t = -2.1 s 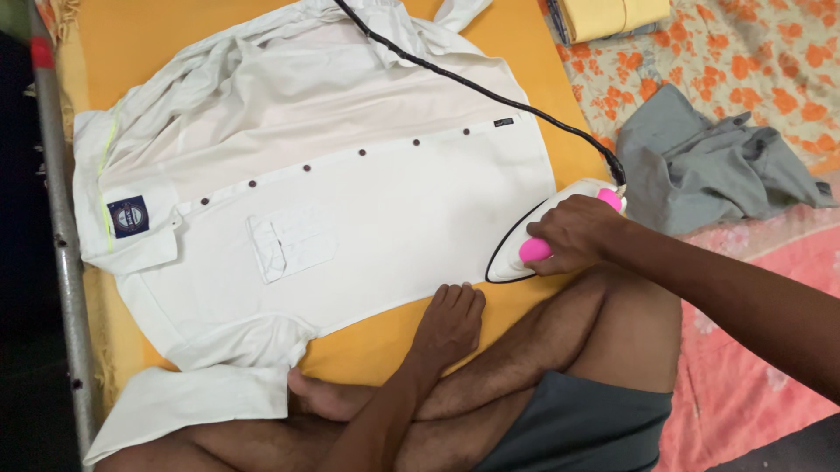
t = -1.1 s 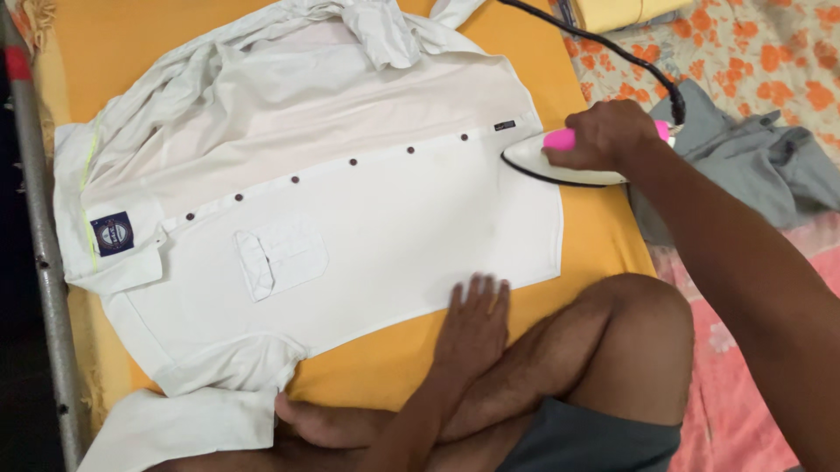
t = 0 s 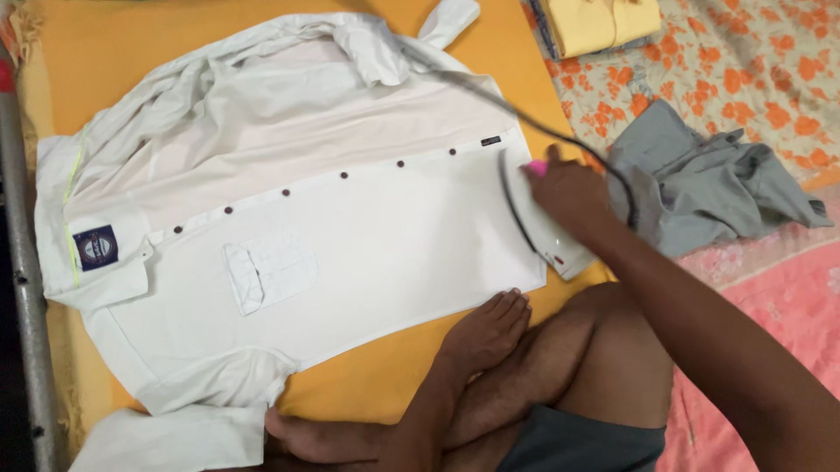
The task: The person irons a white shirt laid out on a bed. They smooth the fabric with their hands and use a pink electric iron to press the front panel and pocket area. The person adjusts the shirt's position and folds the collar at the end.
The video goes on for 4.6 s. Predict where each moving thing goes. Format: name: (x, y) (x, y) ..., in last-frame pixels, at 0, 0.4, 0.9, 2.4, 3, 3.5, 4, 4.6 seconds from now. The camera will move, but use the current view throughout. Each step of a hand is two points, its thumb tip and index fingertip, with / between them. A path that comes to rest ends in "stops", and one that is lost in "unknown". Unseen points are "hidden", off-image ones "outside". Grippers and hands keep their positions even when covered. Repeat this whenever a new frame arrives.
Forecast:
white and pink electric iron: (549, 214) (569, 203) (529, 217) (545, 196) (556, 221) (557, 165) (543, 185) (533, 244)
left hand: (513, 331)/(525, 305) (509, 328)/(522, 295) (511, 327)/(514, 317) (505, 319)/(508, 285) (493, 318)/(496, 293) (494, 313)/(497, 289) (495, 311)/(497, 290) (430, 354)/(416, 321)
right hand: (521, 170)/(552, 155) (562, 158)/(562, 146) (523, 158)/(529, 167) (541, 135)/(543, 143) (556, 159)/(558, 166) (555, 101)/(557, 112) (517, 171)/(542, 152) (518, 268)/(529, 240)

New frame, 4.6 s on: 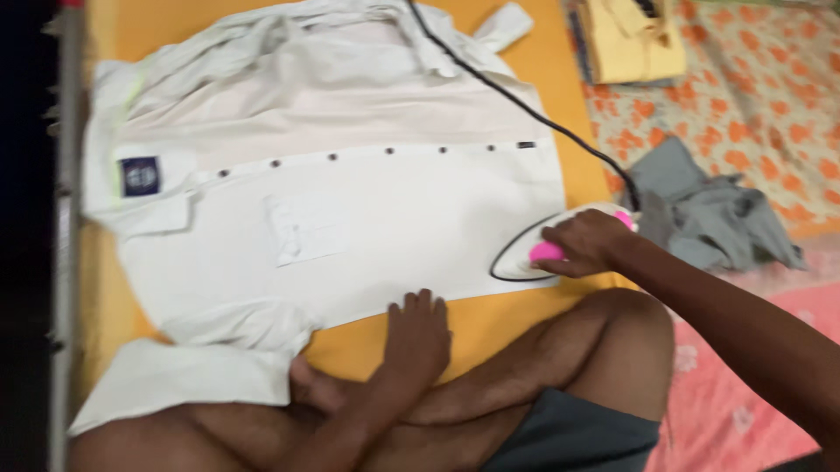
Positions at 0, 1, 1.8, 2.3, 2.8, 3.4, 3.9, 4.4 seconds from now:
white and pink electric iron: (558, 245) (551, 208) (509, 190) (511, 195) (505, 221) (541, 205) (551, 207) (562, 196)
left hand: (446, 332)/(436, 300) (403, 310)/(387, 292) stops
right hand: (541, 265)/(553, 242) (533, 193)/(562, 189) (487, 167)/(522, 166) (486, 166)/(525, 164) (482, 191)/(520, 197) (525, 159)/(554, 194) (538, 158)/(566, 184) (553, 146)/(577, 179)

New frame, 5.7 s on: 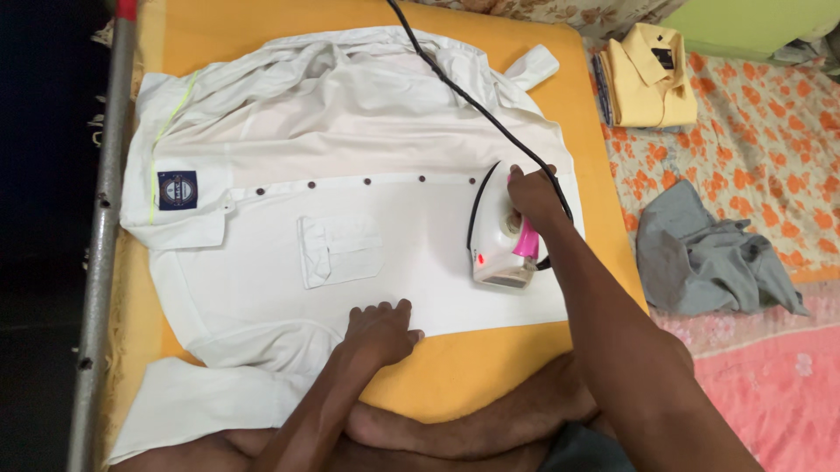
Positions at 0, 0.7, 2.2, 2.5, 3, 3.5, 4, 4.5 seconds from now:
white and pink electric iron: (505, 229) (482, 241) (438, 244) (423, 234) (437, 267) (424, 244) (394, 225) (404, 224)
left hand: (420, 333)/(404, 315) (420, 334)/(404, 317) (425, 331)/(407, 318) (423, 329)/(404, 317) (352, 278)/(335, 255) (326, 267)/(293, 236) (296, 265)/(282, 268) (292, 268)/(281, 262)
right hand: (515, 165)/(542, 182) (468, 185)/(504, 182) (415, 193)/(442, 193) (396, 183)/(424, 175) (404, 226)/(429, 218) (397, 248)/(399, 218) (375, 242)/(368, 212) (381, 241)/(378, 213)

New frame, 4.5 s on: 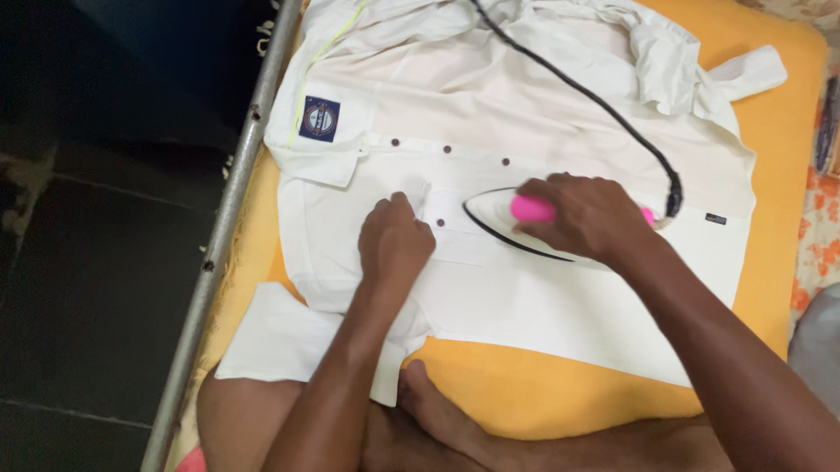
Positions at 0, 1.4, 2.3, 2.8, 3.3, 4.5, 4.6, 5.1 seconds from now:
white and pink electric iron: (551, 223) (490, 251) (494, 274) (518, 265) (504, 219) (503, 217) (506, 216) (548, 265)
left hand: (414, 225)/(404, 215) (391, 216)/(382, 214) (404, 217)/(389, 208) (416, 215)/(399, 214) (406, 204)/(400, 206) (404, 201)/(397, 209) stops
right hand: (520, 233)/(524, 200) (459, 266)/(463, 232) (458, 281)/(470, 250) (476, 257)/(497, 232) (472, 226)/(478, 192) (466, 210)/(481, 183) (467, 210)/(484, 183) (519, 272)/(525, 238)

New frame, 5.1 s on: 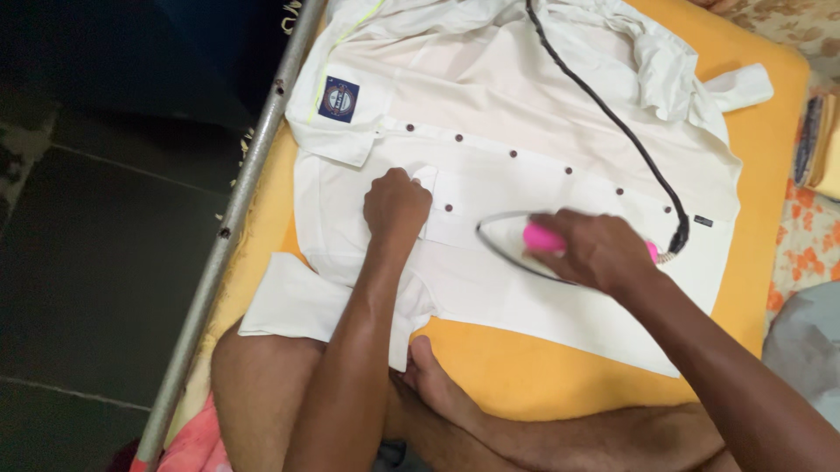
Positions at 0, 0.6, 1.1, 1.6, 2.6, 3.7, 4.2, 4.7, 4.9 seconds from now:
white and pink electric iron: (558, 246) (519, 245) (504, 244) (545, 255) (507, 244) (542, 253) (522, 263) (503, 237) (493, 256)
left hand: (418, 184)/(407, 191) (421, 184)/(406, 189) (408, 197)/(403, 192) (428, 193)/(404, 189) (417, 199)/(409, 192) stops
right hand: (530, 252)/(536, 221) (487, 248)/(500, 220) (472, 252)/(480, 218) (511, 236)/(531, 216) (475, 212)/(506, 212) (511, 219)/(537, 212) (496, 236)/(518, 215) (472, 206)/(505, 209) (463, 214)/(498, 215)

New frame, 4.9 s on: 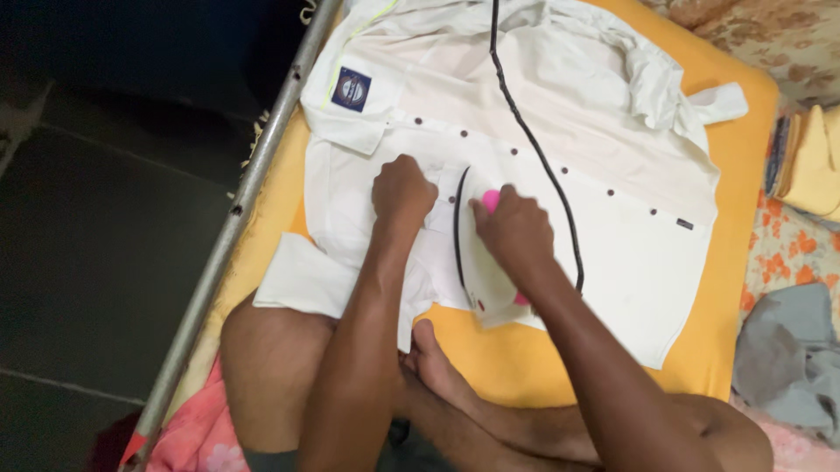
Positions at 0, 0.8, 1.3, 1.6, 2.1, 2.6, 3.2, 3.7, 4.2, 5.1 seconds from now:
white and pink electric iron: (496, 245) (505, 232) (524, 250) (521, 251) (508, 267) (503, 228) (494, 244) (501, 250) (501, 260) (466, 224)
left hand: (421, 186)/(412, 180) (420, 184)/(413, 180) (430, 184)/(423, 181) (427, 183)/(423, 181) (433, 194)/(432, 197) (466, 298)/(449, 237) (397, 217)/(393, 214) (407, 219)/(407, 212) (398, 215)/(402, 212) (391, 204)/(390, 202)
right hand: (470, 203)/(502, 206) (474, 199)/(505, 190) (496, 228)/(520, 214) (494, 230)/(515, 214) (474, 258)/(489, 233) (477, 215)/(492, 188) (466, 244)/(476, 213) (471, 245)/(483, 217) (468, 236)/(490, 221) (447, 190)/(459, 165)

